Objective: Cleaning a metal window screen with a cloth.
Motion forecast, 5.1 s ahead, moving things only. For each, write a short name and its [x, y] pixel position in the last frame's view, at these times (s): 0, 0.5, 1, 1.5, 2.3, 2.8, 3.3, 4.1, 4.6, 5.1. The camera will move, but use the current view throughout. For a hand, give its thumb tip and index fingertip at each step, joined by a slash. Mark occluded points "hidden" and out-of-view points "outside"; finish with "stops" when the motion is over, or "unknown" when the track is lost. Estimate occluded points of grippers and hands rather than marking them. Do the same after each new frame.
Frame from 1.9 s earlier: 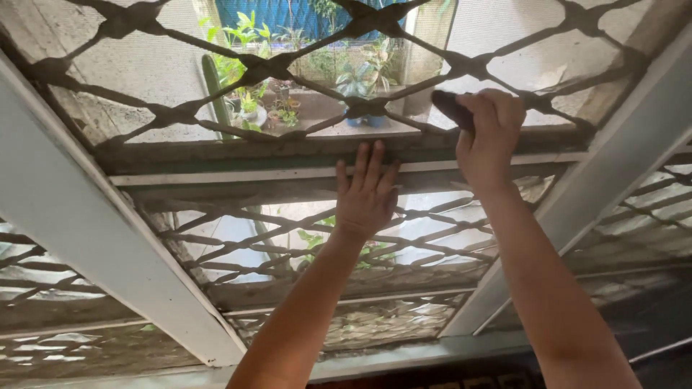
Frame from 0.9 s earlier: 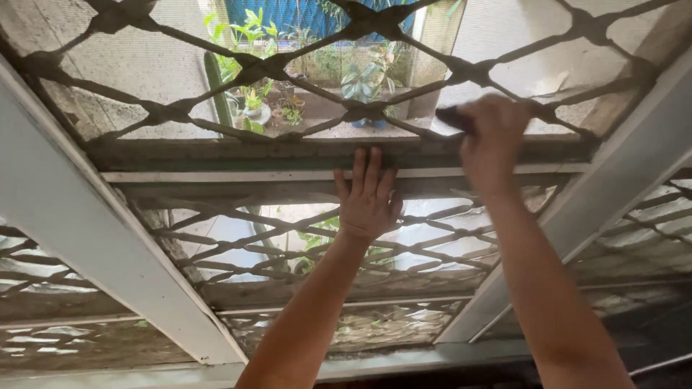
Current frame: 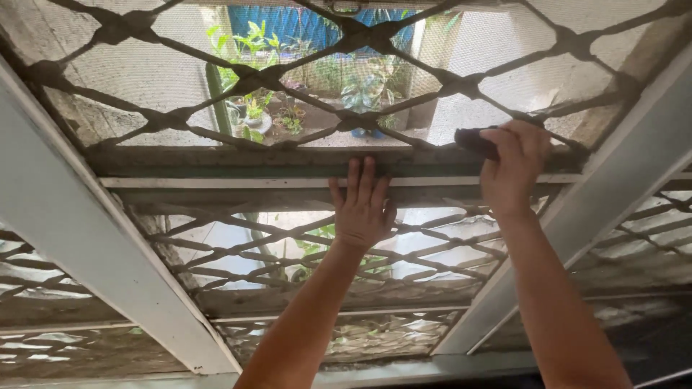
dark maroon cloth: [476, 140] [488, 152] [500, 168] [529, 178] [449, 168] [359, 180] [266, 157] [234, 50] [249, 1] outside
left hand: [388, 197]/[384, 171] [388, 196]/[383, 170] [391, 193]/[383, 169] [389, 197]/[381, 171] [384, 213]/[382, 179] [334, 218]/[322, 182] [265, 199]/[235, 156] [181, 41]/[196, 41] outside [170, 19]/outside
right hand: [493, 146]/[485, 138] [504, 169]/[497, 150] [515, 184]/[506, 166] [542, 186]/[537, 173] [457, 182]/[454, 173] [364, 195]/[362, 174] [279, 162]/[273, 142] outside/[231, 4] outside unknown

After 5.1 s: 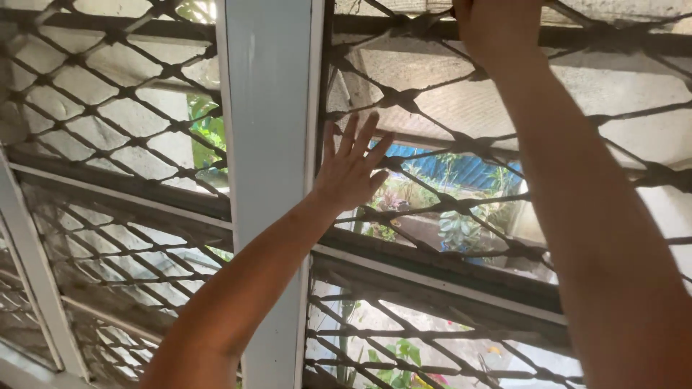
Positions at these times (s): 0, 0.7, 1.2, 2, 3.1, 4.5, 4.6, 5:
dark maroon cloth: [426, 135] [408, 88] [397, 34] [375, 27] [343, 54] [368, 69] [377, 36] [397, 45]
left hand: [388, 171]/[388, 130] [411, 117]/[387, 74] [410, 118]/[380, 77] [415, 118]/[367, 78] [418, 123]/[372, 82] [415, 127]/[353, 90] stops

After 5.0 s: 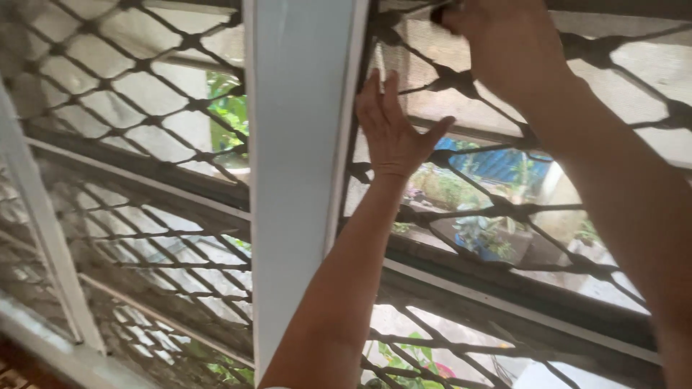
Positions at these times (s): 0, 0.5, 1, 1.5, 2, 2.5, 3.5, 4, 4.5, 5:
dark maroon cloth: [441, 16] [465, 13] [463, 50] [452, 60] [432, 48] [379, 79] [437, 4] outside outside [550, 24]
left hand: [453, 115]/[393, 72] [452, 115]/[396, 72] [452, 113]/[397, 70] [450, 114]/[396, 71] [445, 113]/[392, 71] [445, 107]/[381, 74] [449, 109]/[390, 66] [430, 107]/[399, 63] [564, 57]/outside [568, 66]/outside
right hand: [472, 46]/[451, 36] [485, 39]/[464, 31] [503, 52]/[477, 48] [489, 54]/[465, 49] [434, 72]/[429, 45] [411, 82]/[390, 72] [461, 18]/[447, 11] [527, 8]/[504, 7] outside [599, 9]/[583, 1]

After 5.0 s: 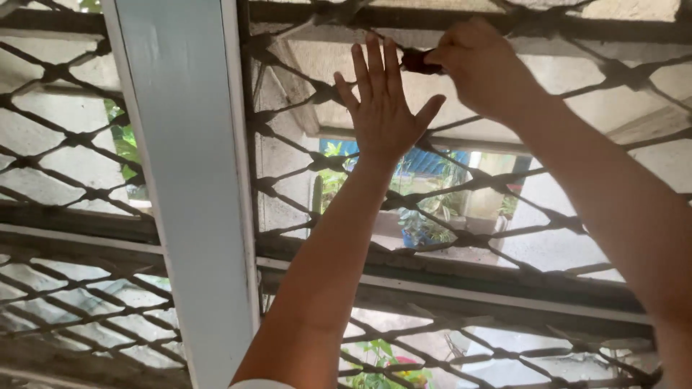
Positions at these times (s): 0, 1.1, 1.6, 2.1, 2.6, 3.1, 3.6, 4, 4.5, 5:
dark maroon cloth: [421, 62] [527, 0] [537, 10] [547, 19] [557, 29] [494, 4] [469, 9] [450, 6] [428, 18] [407, 31]
left hand: [441, 94]/[383, 40] [427, 96]/[380, 47] [425, 100]/[377, 52] [427, 98]/[378, 51] [424, 97]/[377, 50] [427, 94]/[379, 46] [436, 96]/[389, 45] stops
right hand: [452, 51]/[440, 45] [554, 14]/outside [554, 20]/outside unknown

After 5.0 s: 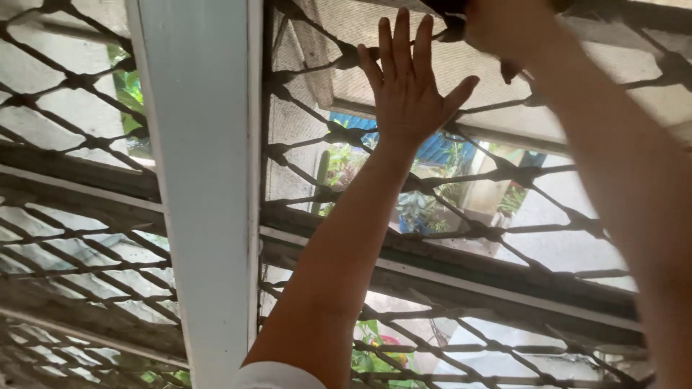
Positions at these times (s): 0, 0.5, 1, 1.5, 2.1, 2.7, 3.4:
dark maroon cloth: [452, 6] [449, 13] [446, 18] [443, 23] [450, 23] [458, 23] [448, 43]
left hand: [472, 77]/[422, 21] [473, 85]/[419, 21] [467, 81]/[412, 17] [466, 89]/[411, 24] [459, 89]/[409, 27] [466, 90]/[416, 27] [465, 95]/[417, 34]
right hand: [461, 51]/[451, 39] [458, 13]/outside [459, 25]/[446, 7] [461, 26]/[451, 23] [476, 31]/[457, 23] [449, 39]/[461, 21] [482, 50]/[466, 38]

